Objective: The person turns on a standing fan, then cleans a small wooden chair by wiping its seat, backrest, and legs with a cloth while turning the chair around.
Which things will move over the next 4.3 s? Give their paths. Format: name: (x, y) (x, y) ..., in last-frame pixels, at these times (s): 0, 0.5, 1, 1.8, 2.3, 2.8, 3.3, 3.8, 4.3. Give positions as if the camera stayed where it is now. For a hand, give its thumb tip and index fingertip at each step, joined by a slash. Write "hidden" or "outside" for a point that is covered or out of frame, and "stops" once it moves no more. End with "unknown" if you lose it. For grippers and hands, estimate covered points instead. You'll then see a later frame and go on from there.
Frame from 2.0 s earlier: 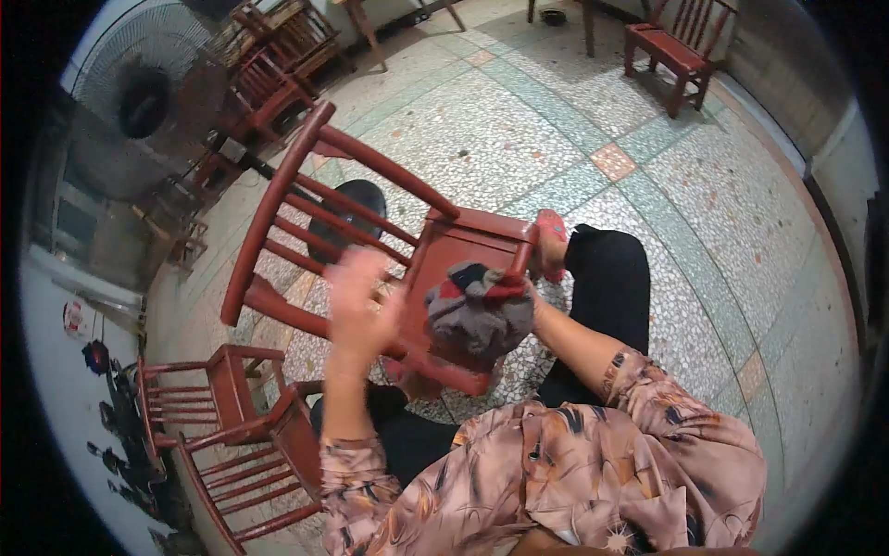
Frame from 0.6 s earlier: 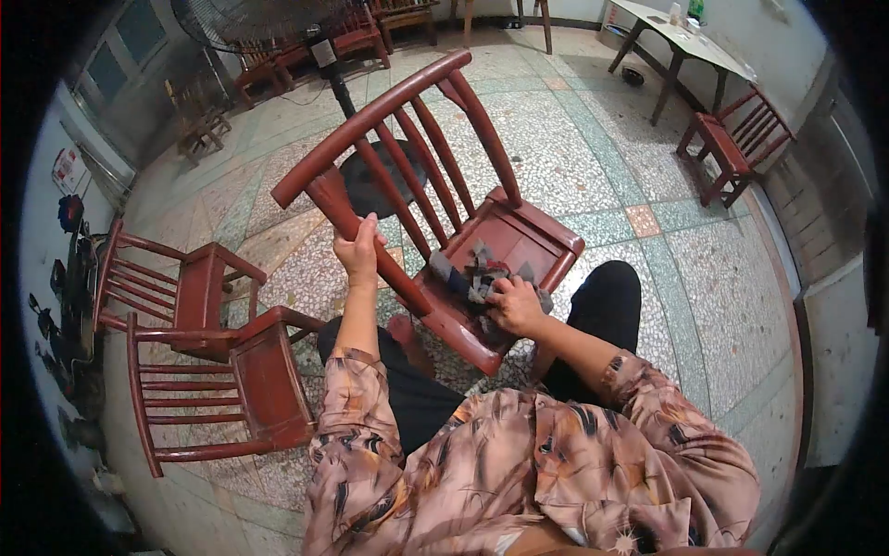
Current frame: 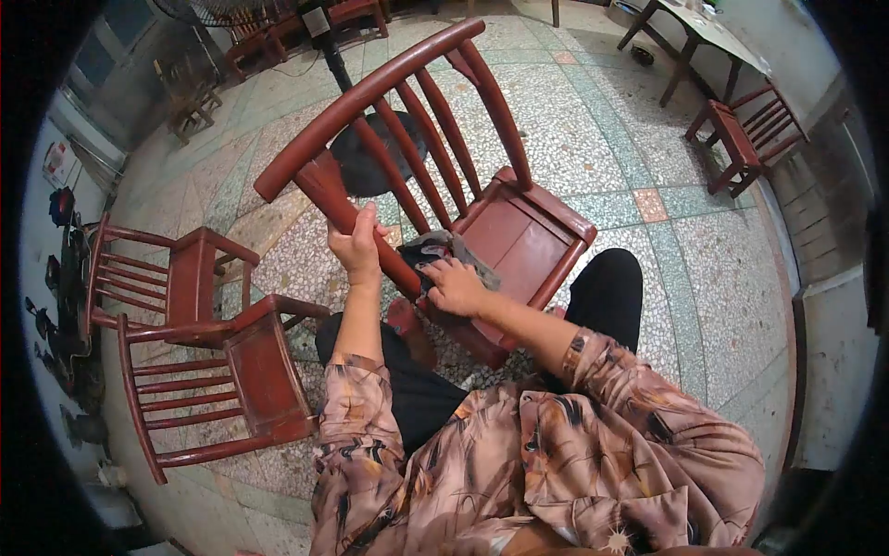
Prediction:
small red wooden chair: (463, 225) (460, 233) (448, 213) (442, 211) (452, 200) (449, 206) (446, 212) stops
gray and red cloth: (447, 264) (473, 306) (443, 285) (525, 224) (482, 242) (499, 226) (439, 276) (441, 300) (458, 278)
left hand: (369, 206)/(357, 205) (366, 201)/(356, 202) (361, 172)/(354, 177) stops
right hand: (432, 292)/(424, 270) (488, 340)/(477, 317) (443, 295)/(442, 277) (481, 219)/(492, 214) (429, 269)/(432, 263) (481, 230)/(486, 213) (449, 274)/(441, 259) (438, 334)/(428, 317) (462, 262)/(448, 235)

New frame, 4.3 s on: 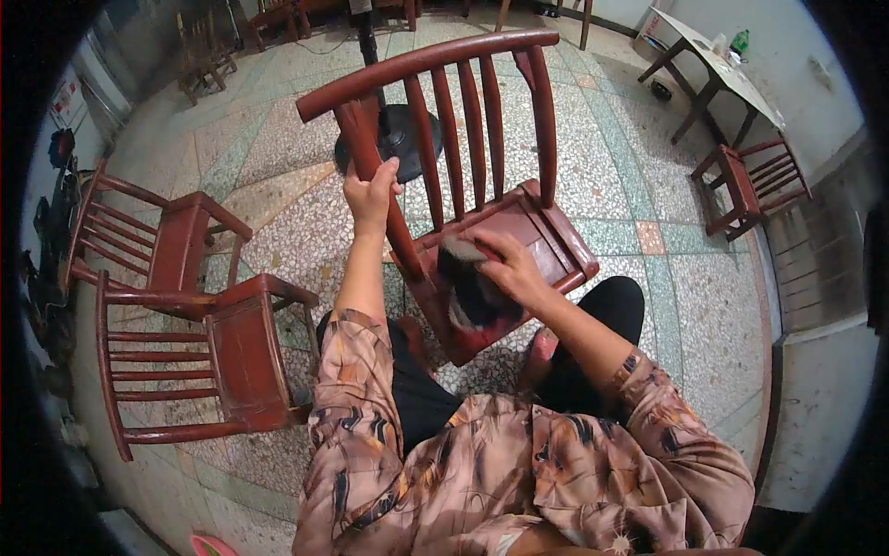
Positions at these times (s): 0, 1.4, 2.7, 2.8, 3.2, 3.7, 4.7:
gray and red cloth: (475, 285) (556, 239) (528, 252) (528, 253) (527, 256) (526, 251) (530, 258)
right hand: (482, 270)/(472, 240) (592, 200)/(560, 192) (452, 253)/(458, 233) (457, 258)/(461, 238) (479, 278)/(482, 256) (471, 228)/(478, 209) (485, 267)/(489, 249)

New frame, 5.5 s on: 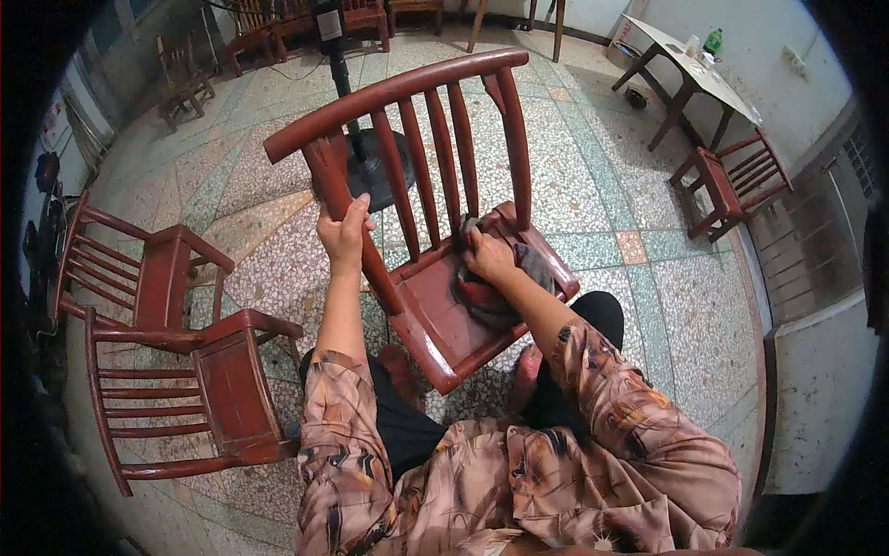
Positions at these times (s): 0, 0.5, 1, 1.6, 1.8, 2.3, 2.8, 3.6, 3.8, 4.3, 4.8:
right hand: (467, 252)/(474, 237) (470, 270)/(477, 252) (489, 224)/(502, 209) (490, 227)/(504, 221) (498, 233)/(510, 230) (510, 255)/(519, 248) (533, 243)/(542, 227) (531, 253)/(537, 240) (527, 256)/(531, 246) (501, 244)/(504, 237) (513, 262)/(520, 256)

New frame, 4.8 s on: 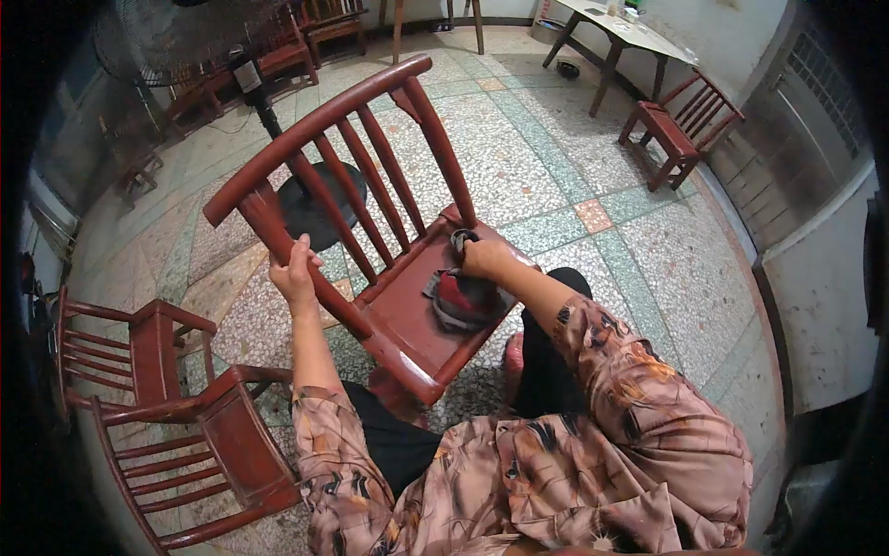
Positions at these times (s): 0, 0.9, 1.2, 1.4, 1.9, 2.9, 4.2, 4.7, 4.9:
gray and red cloth: (463, 292) (481, 297) (501, 253) (460, 235) (472, 289) (473, 307) (321, 295) (408, 294) (411, 298)
left hand: (301, 237)/(299, 246) (307, 241)/(299, 244) (308, 243)/(304, 248) (309, 244)/(303, 247) (310, 244)/(301, 245) (294, 250)/(301, 251) (265, 280)/(280, 257) (267, 263)/(265, 247) (315, 254)/(286, 247)
right hand: (466, 262)/(473, 254) (506, 273)/(506, 271) (499, 222)/(493, 216) (436, 238)/(436, 232) (380, 326)/(370, 312) (418, 349)/(402, 340) (301, 279)/(281, 267) (377, 353)/(362, 346) (397, 372)/(384, 361)

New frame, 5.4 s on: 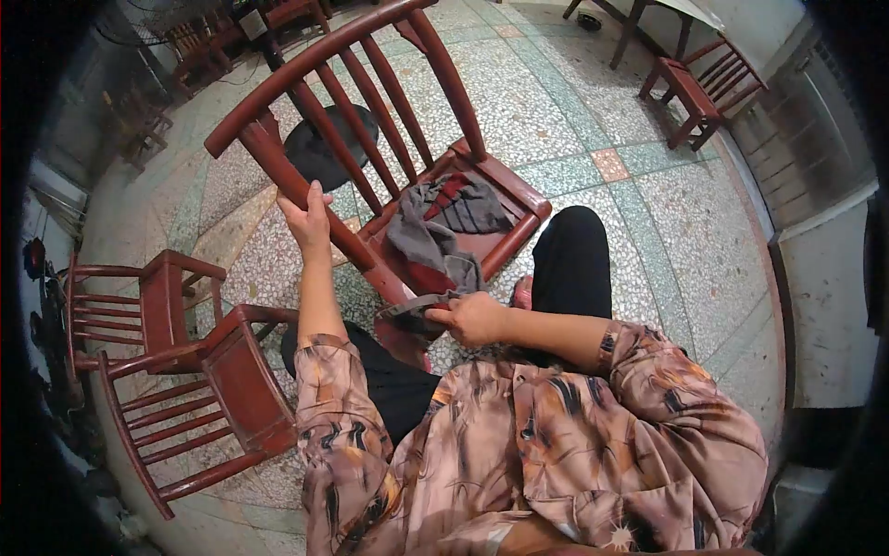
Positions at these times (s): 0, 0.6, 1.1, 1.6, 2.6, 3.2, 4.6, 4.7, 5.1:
small red wooden chair: (411, 189) (409, 191) (409, 192) (407, 191) (407, 191) (407, 191) (388, 166) stops
gray and red cloth: (439, 236) (457, 227) (446, 240) (457, 226) (422, 243) (477, 255) (448, 212) (454, 213) (457, 201)
left hand: (314, 183)/(292, 178) (316, 185)/(296, 183) (316, 183)/(298, 182) (366, 221)/(342, 191) (398, 223)/(412, 207) (329, 162)/(314, 121) (313, 197)/(314, 204) (322, 200)/(320, 207) (339, 217)/(317, 220)
right hand: (453, 332)/(432, 315) (484, 266)/(471, 246) (468, 293)/(467, 269) (465, 193)/(442, 201) (457, 206)/(443, 202) (485, 250)/(470, 238) (455, 212)/(447, 192) (461, 210)/(455, 195) (464, 198)/(462, 184)

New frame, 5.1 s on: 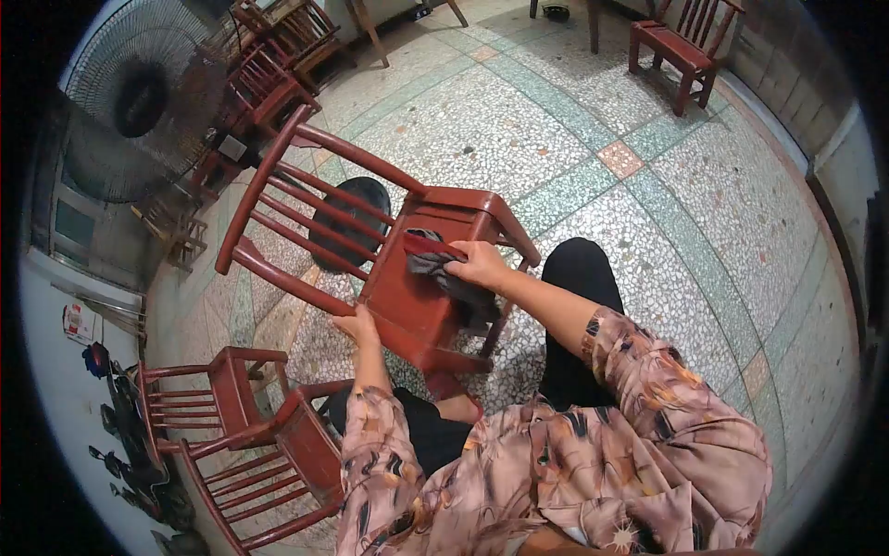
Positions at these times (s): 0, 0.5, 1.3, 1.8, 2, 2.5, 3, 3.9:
gray and red cloth: (444, 271) (413, 287) (466, 232) (411, 328) (417, 333) (464, 346) (484, 303) (465, 343)
left hand: (357, 302)/(340, 308) (397, 299)/(393, 287) (397, 298)/(401, 292) (377, 295)/(391, 291) (382, 295)/(392, 293) (374, 288)/(381, 289) (382, 292)/(383, 289) (388, 294)/(385, 290)
right hand: (448, 268)/(447, 251) (433, 325)/(430, 297) (478, 235)/(484, 221) (437, 354)/(434, 335) (445, 364)/(439, 342) (483, 368)/(479, 357) (498, 316)/(494, 301) (479, 356)/(479, 342)

